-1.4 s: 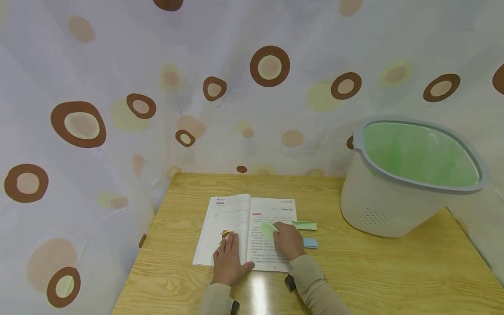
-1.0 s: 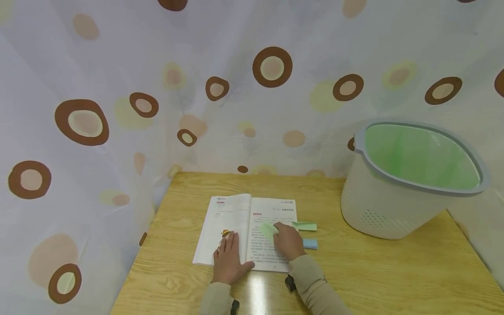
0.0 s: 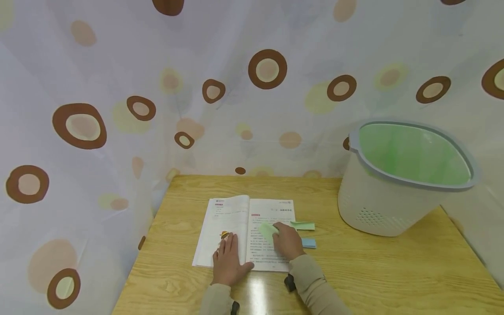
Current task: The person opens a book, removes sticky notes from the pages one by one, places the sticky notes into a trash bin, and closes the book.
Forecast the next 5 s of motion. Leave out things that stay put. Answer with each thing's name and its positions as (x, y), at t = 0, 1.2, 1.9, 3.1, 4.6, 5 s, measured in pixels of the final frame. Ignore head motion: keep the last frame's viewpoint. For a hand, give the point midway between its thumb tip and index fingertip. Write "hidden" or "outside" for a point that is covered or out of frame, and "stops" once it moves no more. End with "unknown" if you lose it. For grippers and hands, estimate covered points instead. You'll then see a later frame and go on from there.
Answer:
green square sticky note: (270, 231) (423, 143) hidden hidden hidden hidden
right hand: (278, 227) (429, 144) (415, 153) (405, 165) (308, 220) (307, 222)

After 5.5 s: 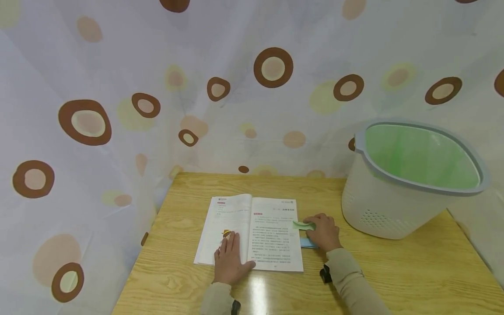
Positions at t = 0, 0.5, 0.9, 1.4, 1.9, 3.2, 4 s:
green folded sticky note strip: (305, 226) (305, 224) (307, 221) (308, 219) (312, 193) (407, 155) hidden
right hand: (310, 223) (310, 221) (314, 219) (316, 217) (321, 197) (420, 159) (420, 157)

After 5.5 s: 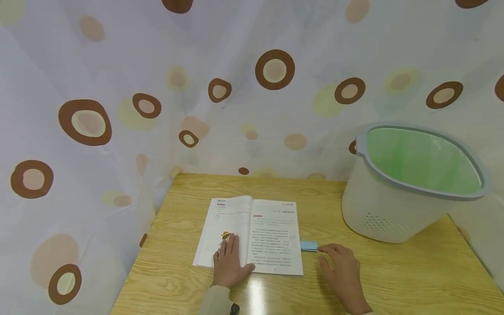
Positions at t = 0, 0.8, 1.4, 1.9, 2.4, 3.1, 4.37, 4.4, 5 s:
right hand: (322, 248) (308, 256) (310, 243) (307, 244) (304, 246) (301, 241) (274, 234) (273, 234) (266, 233)

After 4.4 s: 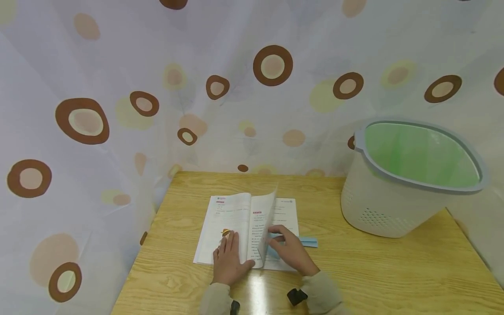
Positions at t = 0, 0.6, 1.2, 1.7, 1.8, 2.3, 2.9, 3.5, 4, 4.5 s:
left hand: (251, 243) (240, 231) (231, 222) (256, 236) (255, 237) (252, 240) stops
right hand: (273, 231) (266, 230) (246, 250) (244, 261) (245, 264) (253, 265) (257, 273) (280, 247) (307, 232) (304, 240)

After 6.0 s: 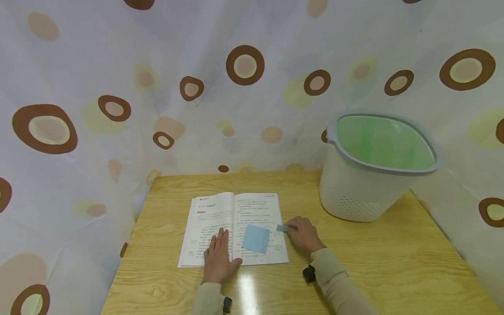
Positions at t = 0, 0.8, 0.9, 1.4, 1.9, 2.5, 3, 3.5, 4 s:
blue folded sticky note strip: (287, 228) (363, 160) (375, 149) (395, 140) (387, 139) hidden hidden hidden hidden
right hand: (290, 225) (364, 159) (380, 148) (399, 138) (392, 136) (392, 133) (362, 161) (267, 230) (265, 240)

